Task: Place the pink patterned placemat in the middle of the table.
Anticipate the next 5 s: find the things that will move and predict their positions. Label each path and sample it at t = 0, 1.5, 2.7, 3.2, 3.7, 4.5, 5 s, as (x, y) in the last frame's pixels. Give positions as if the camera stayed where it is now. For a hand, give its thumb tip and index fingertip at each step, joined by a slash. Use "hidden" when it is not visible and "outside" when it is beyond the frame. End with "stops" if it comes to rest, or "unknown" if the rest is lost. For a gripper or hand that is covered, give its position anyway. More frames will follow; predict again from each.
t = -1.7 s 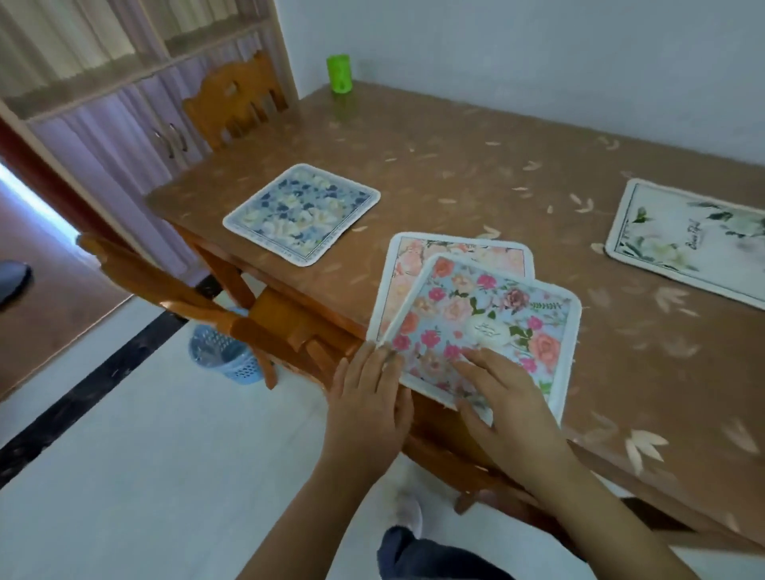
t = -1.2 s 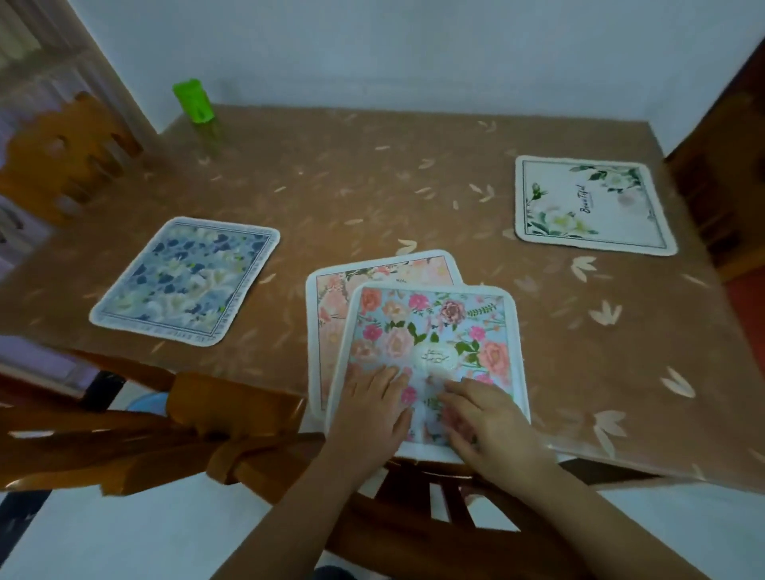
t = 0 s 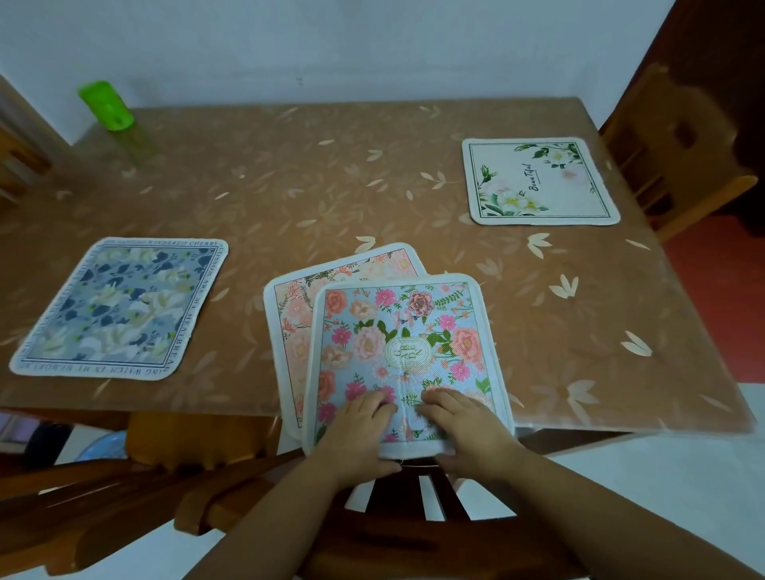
light blue placemat with pink roses: (408, 356) (61, 446) outside outside outside outside outside
left hand: (402, 460)/(397, 397) outside outside outside outside outside outside
right hand: (432, 453)/(414, 401) (82, 371)/(67, 374) outside outside outside outside outside

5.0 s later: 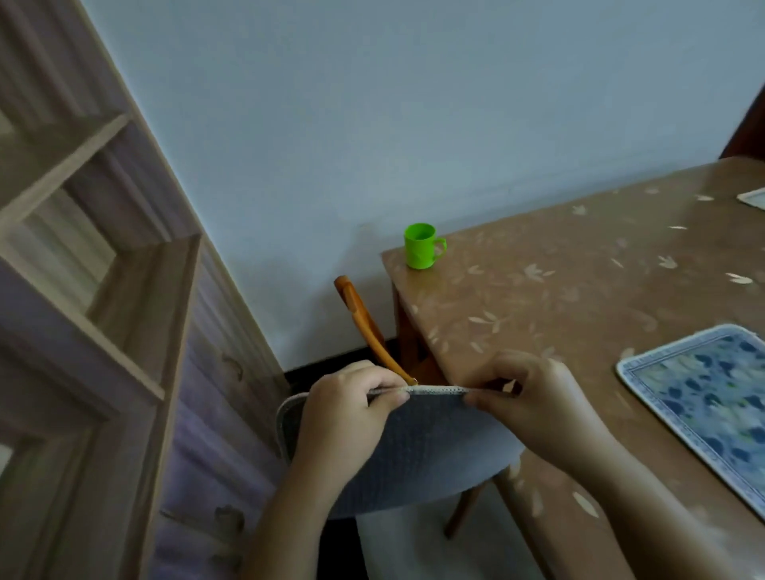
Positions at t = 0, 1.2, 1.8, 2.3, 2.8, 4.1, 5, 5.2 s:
light blue placemat with pink roses: (412, 448) (449, 282) (567, 209) (520, 307) (513, 304) (478, 273) (493, 303) (489, 299)
left hand: (404, 388)/(409, 389) (476, 229)/(477, 226) (558, 187)/(563, 187) (468, 320)/(469, 317) (459, 318)/(459, 315) (456, 292)/(457, 292) (472, 301)/(475, 300) (461, 302)/(465, 299)
right hand: (465, 398)/(463, 395) (502, 248)/(501, 238) (598, 210)/(598, 204) (490, 336)/(492, 335) (475, 338)/(478, 336) (457, 296)/(459, 294) (474, 317)/(476, 313) (463, 307)/(464, 307)

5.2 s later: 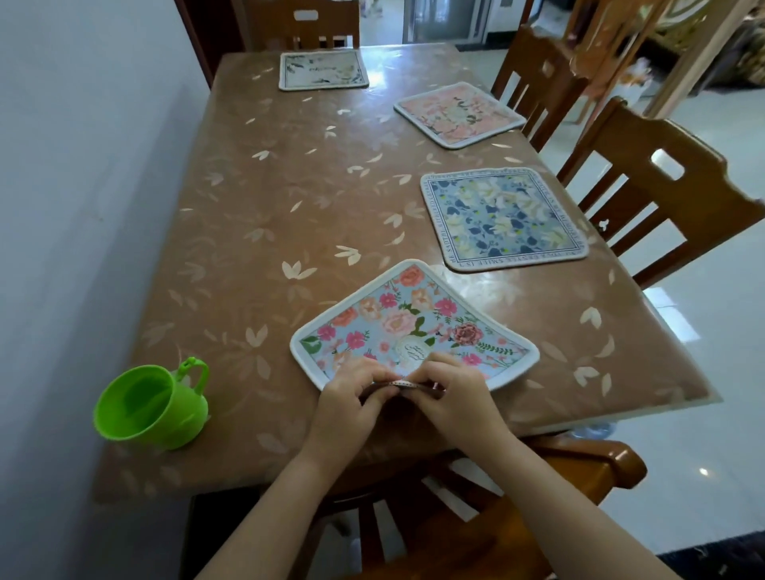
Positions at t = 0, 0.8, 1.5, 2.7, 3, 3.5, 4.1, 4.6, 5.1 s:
light blue placemat with pink roses: (414, 344) (387, 350) (375, 334) (357, 296) (362, 306) (356, 314) (364, 330) (360, 339) (360, 338)
left hand: (390, 386)/(397, 378) (335, 382)/(326, 371) (316, 346)/(318, 342) (324, 343)/(324, 337) (328, 385)/(331, 379) (328, 404)/(330, 401) (326, 427)/(322, 424) (326, 442)/(322, 437) (323, 442)/(321, 437)
right hand: (404, 388)/(408, 386) (394, 383)/(390, 381) (411, 356)/(410, 347) (384, 330)/(384, 327) (396, 377)/(396, 373) (419, 382)/(422, 377) (424, 405)/(427, 403) stops

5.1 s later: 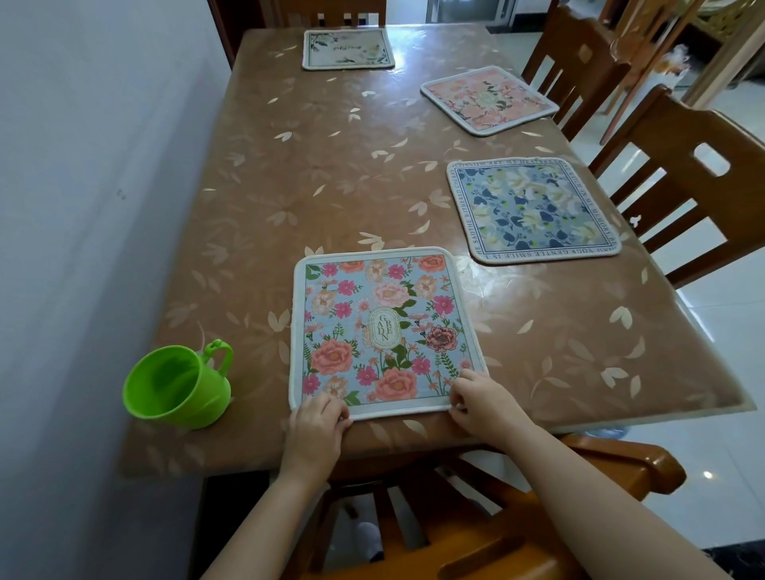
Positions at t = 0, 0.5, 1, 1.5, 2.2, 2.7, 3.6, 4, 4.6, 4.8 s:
left hand: (344, 429)/(344, 424) (338, 413)/(336, 410) (343, 424)/(340, 417) (342, 422)/(339, 418) (369, 405)/(347, 357) (379, 345)/(355, 298) (370, 308)/(341, 273) (377, 347)/(351, 308) (390, 379)/(363, 342) (403, 371)/(376, 353)
right hand: (449, 400)/(453, 395) (449, 393)/(453, 390) (450, 394)/(453, 393) (447, 396)/(450, 392) (427, 402)/(432, 351) (387, 356)/(387, 304) (393, 304)/(410, 268) (399, 351)/(417, 305) (407, 377)/(415, 337) (438, 371)/(440, 353)

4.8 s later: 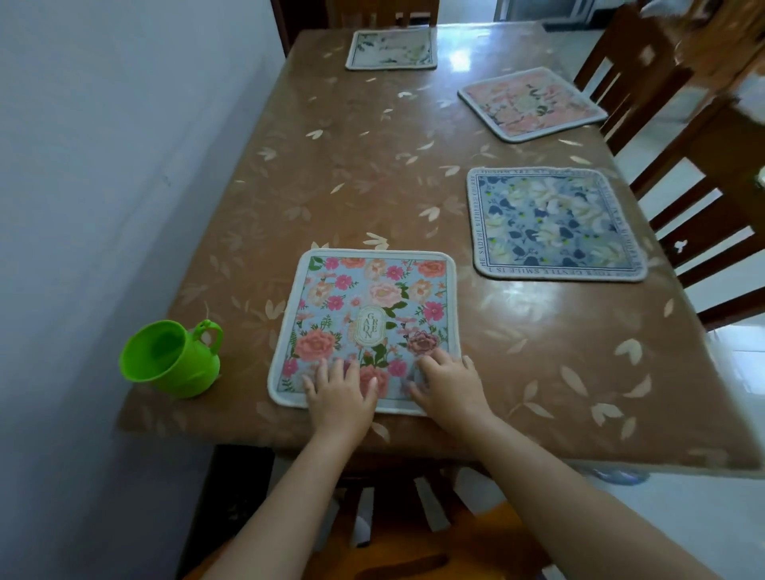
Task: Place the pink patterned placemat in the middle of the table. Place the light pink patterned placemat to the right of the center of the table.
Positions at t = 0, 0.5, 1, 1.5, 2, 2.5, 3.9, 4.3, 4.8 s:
left hand: (374, 373)/(355, 353) (541, 389)/(523, 353) outside outside outside outside (743, 26)/(724, 18) (678, 24)/(664, 16) (645, 5)/(629, 3)
right hand: (408, 379)/(417, 362) (584, 379)/(578, 354) outside outside outside outside (757, 20)/(749, 6) outside outside

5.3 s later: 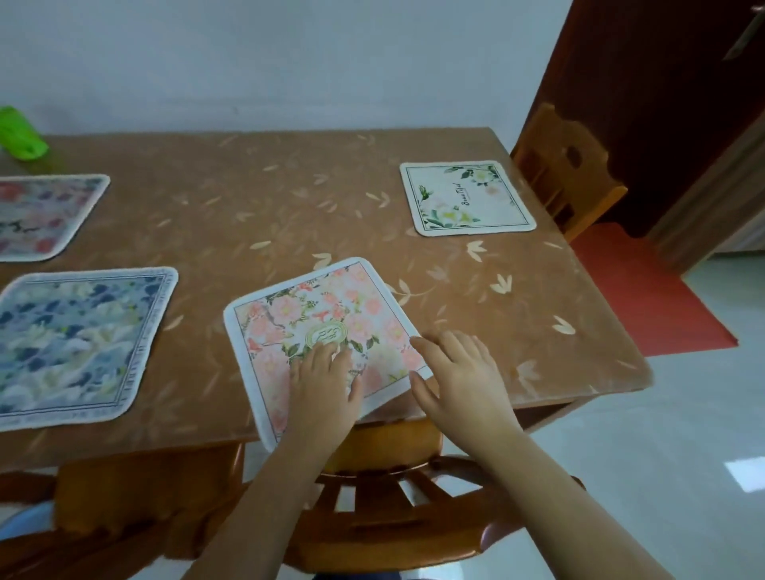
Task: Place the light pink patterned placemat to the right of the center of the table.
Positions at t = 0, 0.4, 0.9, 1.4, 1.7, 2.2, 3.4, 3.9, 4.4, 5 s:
light pink floral placemat: (325, 338) (325, 338) (325, 338) (325, 338) (326, 336) (328, 332) (341, 305) (345, 302) (359, 299) (361, 309)
left hand: (358, 370)/(350, 343) (332, 371)/(329, 351) (328, 382)/(324, 362) (353, 410)/(343, 375) (347, 408)/(343, 396) (343, 389)/(344, 388) (375, 394)/(370, 378) (368, 372)/(370, 369) (367, 368)/(374, 359) (369, 381)/(372, 379)
right hand: (414, 374)/(415, 343) (364, 401)/(358, 374) (360, 431)/(350, 399) (355, 418)/(357, 398) (356, 414)/(359, 396) (367, 389)/(369, 384) (413, 339)/(406, 335) (396, 358)/(395, 355) (439, 344)/(432, 341) (417, 375)/(416, 368)

